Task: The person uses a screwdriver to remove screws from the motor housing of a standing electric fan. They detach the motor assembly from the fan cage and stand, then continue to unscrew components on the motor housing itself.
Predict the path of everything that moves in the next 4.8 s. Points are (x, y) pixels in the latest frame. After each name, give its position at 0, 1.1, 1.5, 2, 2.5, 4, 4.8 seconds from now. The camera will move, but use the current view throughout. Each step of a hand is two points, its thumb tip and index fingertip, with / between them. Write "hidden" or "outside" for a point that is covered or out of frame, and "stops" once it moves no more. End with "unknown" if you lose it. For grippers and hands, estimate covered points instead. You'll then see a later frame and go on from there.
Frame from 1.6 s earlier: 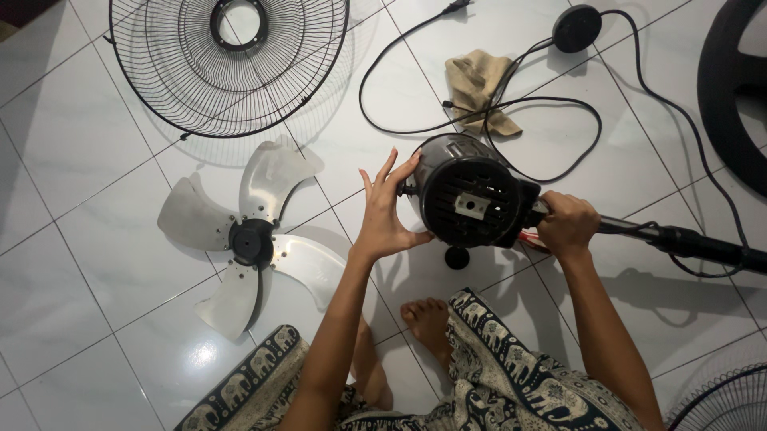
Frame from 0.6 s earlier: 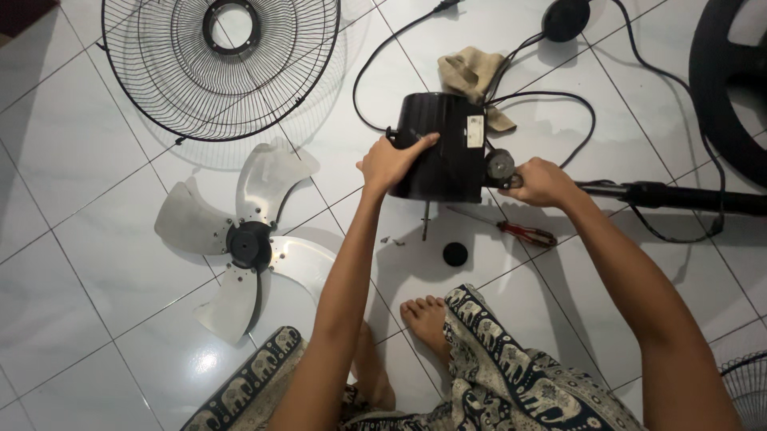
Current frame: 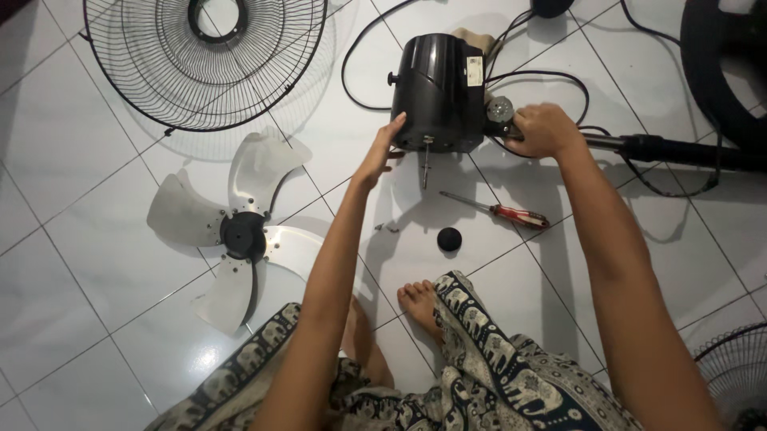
black fan motor housing on stand: (441, 96) (444, 106) (447, 94) (445, 96) (445, 95) (449, 91) (460, 59)
red-handled screwdriver: (497, 211) (518, 198) (506, 135) (486, 109) (483, 106) (468, 37) (465, 32)
small metal screw: hidden hidden (453, 83) (453, 83) (447, 77) (442, 81) (460, 36)
left hand: (397, 120)/(397, 121) (403, 113)/(397, 149) (406, 87)/(395, 128) (406, 89)/(395, 129) (406, 89)/(394, 128) (431, 95)/(453, 54) (447, 46)/(460, 29)
right hand: (508, 141)/(523, 126) (523, 228)/(528, 219) (533, 161)/(539, 135) (518, 131)/(522, 107) (518, 126)/(522, 105) (521, 38)/(513, 10) (486, 33)/(537, 30)

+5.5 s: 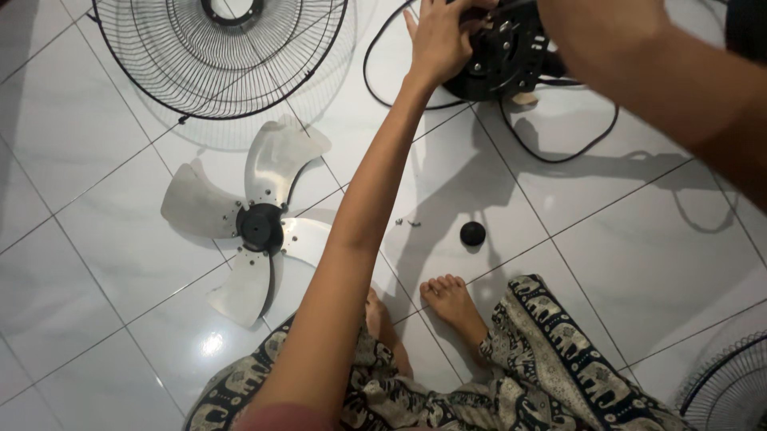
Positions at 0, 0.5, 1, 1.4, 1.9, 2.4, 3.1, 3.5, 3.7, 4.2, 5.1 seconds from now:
red-handled screwdriver: (518, 5) (522, 10) (525, 15) (528, 19) (527, 7) outside (543, 39) (547, 37) (545, 38) (545, 40) (552, 62)
small metal screw: hidden hidden hidden hidden (485, 22) (490, 26) (498, 32) (504, 34) (504, 29) (463, 105) (417, 191)
right hand: (480, 188)/(481, 177) (427, 298)/(424, 289) (428, 297)/(423, 288) (528, 122)/(528, 110) (583, 12)/outside (603, 19)/(638, 0) (508, 59)/(527, 61) (511, 56)/(528, 60) (509, 56)/(526, 61) (509, 59)/(525, 61) (516, 64)/(535, 70)

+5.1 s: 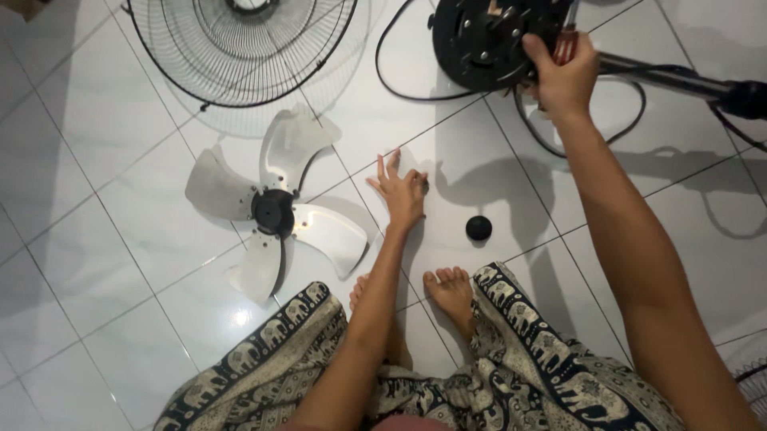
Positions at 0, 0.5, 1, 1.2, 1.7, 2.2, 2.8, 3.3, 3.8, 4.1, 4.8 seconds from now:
black fan motor housing on stand: (494, 36) (495, 36) (491, 27) (490, 23) (489, 14) (484, 10) (476, 20) (485, 17) stops
red-handled screwdriver: (566, 38) (574, 25) (578, 42) (576, 31) (570, 20) outside outside outside outside outside outside
small metal screw: (424, 177) (418, 195) stops
small metal screw: hidden hidden (502, 26) (502, 26) (502, 19) (507, 17) hidden hidden (521, 10) hidden hidden
left hand: (423, 180)/(420, 182) (444, 48)/(415, 6) (484, 74)/outside (487, 69)/outside (486, 68)/outside (491, 69)/outside (508, 3)/outside (518, 12)/(523, 1) (512, 10)/(517, 7) (519, 13)/(520, 2) (520, 9)/(521, 1)
right hand: (525, 43)/(548, 48) (535, 32)/(558, 38) (593, 67)/(611, 39) (604, 56)/(610, 26) (603, 33)/(610, 17) outside outside outside outside (464, 204)/(464, 189) (433, 290)/(428, 278)

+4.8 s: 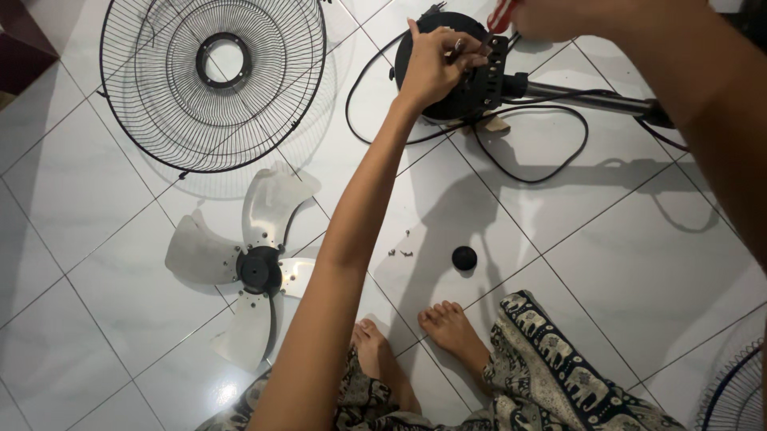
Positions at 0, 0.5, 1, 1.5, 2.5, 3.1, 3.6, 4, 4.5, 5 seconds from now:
red-handled screwdriver: (497, 24) (497, 32) (500, 26) (495, 21) (487, 29) (497, 26) (503, 23) (504, 44) (544, 26) (530, 68)
left hand: (482, 60)/(482, 53) (484, 74)/(484, 58) (484, 60)/(478, 61) (485, 63)/(467, 62) (473, 60)/(465, 59) (474, 58)/(458, 66) (457, 74)/(464, 70) (461, 76)/(465, 71) (464, 70)/(460, 72) (468, 65)/(460, 64)
right hand: (430, 326)/(423, 315) (428, 319)/(423, 309) (427, 326)/(421, 316) (427, 319)/(423, 308) (499, 51)/(499, 34) outside (546, 18)/(552, 13) (537, 47)/(552, 42) (596, 50)/(588, 27) (520, 103)/(545, 97)

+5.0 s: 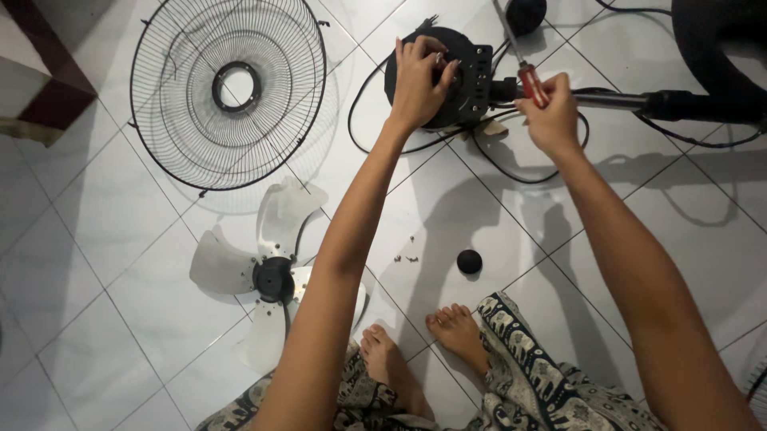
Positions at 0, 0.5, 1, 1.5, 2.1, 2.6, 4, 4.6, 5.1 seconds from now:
black fan motor housing on stand: (437, 79) (440, 78) (441, 76) (444, 73) (444, 73) (444, 73) (439, 74) (444, 86) (443, 63)
red-handled screwdriver: (523, 65) (518, 67) (516, 69) (514, 74) (525, 79) (521, 80) hidden hidden (441, 41)
small metal screw: (446, 65) (461, 76) (467, 69) (471, 49) (416, 216) (407, 228) stops
left hand: (457, 67)/(449, 67) (456, 82)/(458, 76) (465, 72)/(454, 74) (473, 59)/(462, 61) (421, 216)/(414, 216) (405, 124)/(389, 104) (451, 113)/(438, 64) (444, 76)/(444, 74) (439, 81)/(441, 68)
right hand: (517, 99)/(541, 91) (514, 103)/(539, 91) (512, 106)/(538, 94) (512, 110)/(537, 96) (522, 111)/(532, 104) (519, 111)/(526, 98) (478, 70)/(492, 71) (438, 47)/(431, 35) (440, 20)/(462, 4)

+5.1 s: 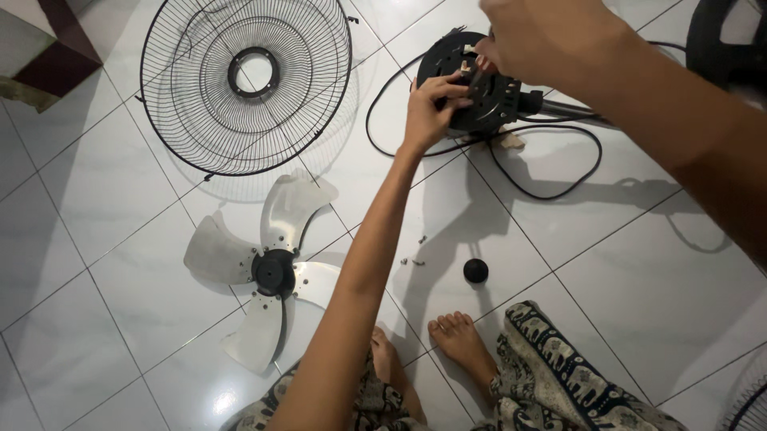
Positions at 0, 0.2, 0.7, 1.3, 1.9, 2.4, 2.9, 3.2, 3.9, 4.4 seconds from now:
right hand: (486, 43)/(507, 31) (516, 48)/(501, 29) (484, 39)/(505, 27) (511, 43)/(504, 31) (487, 52)/(492, 29) (489, 55)/(498, 30) (482, 31)/(512, 27) (469, 66)/(463, 2) (470, 12)/(518, 15) (465, 23)/(508, 33)

